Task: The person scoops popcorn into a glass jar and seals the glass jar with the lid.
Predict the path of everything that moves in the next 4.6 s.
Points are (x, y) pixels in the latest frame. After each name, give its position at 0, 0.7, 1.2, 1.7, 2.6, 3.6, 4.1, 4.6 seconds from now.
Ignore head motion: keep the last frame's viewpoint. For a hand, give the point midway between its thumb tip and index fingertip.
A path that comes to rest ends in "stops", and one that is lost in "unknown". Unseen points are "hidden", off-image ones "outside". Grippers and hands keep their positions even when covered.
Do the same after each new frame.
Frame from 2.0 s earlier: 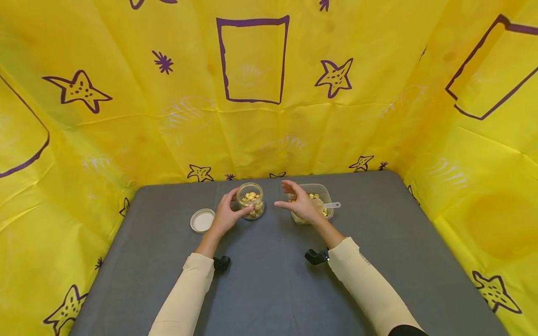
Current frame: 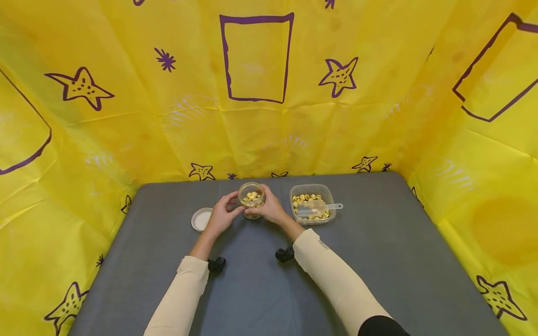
white jar lid: (202, 219) (202, 219) (202, 219) (205, 219) (206, 219) (207, 210) (212, 206) (219, 204)
left hand: (238, 200) (229, 200) (212, 201) (200, 211) (197, 222) (200, 212) (206, 208) (214, 207)

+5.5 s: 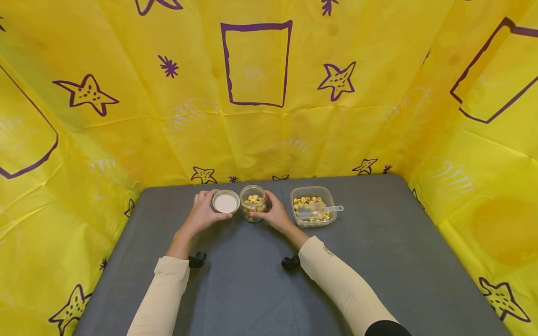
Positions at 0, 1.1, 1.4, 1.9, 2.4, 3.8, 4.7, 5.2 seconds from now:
white jar lid: (225, 202) (230, 192) (232, 191) (240, 188) (250, 190) (255, 192) stops
left hand: (221, 203) (227, 191) (230, 189) (237, 186) (251, 188) (259, 193) (256, 194) (253, 194)

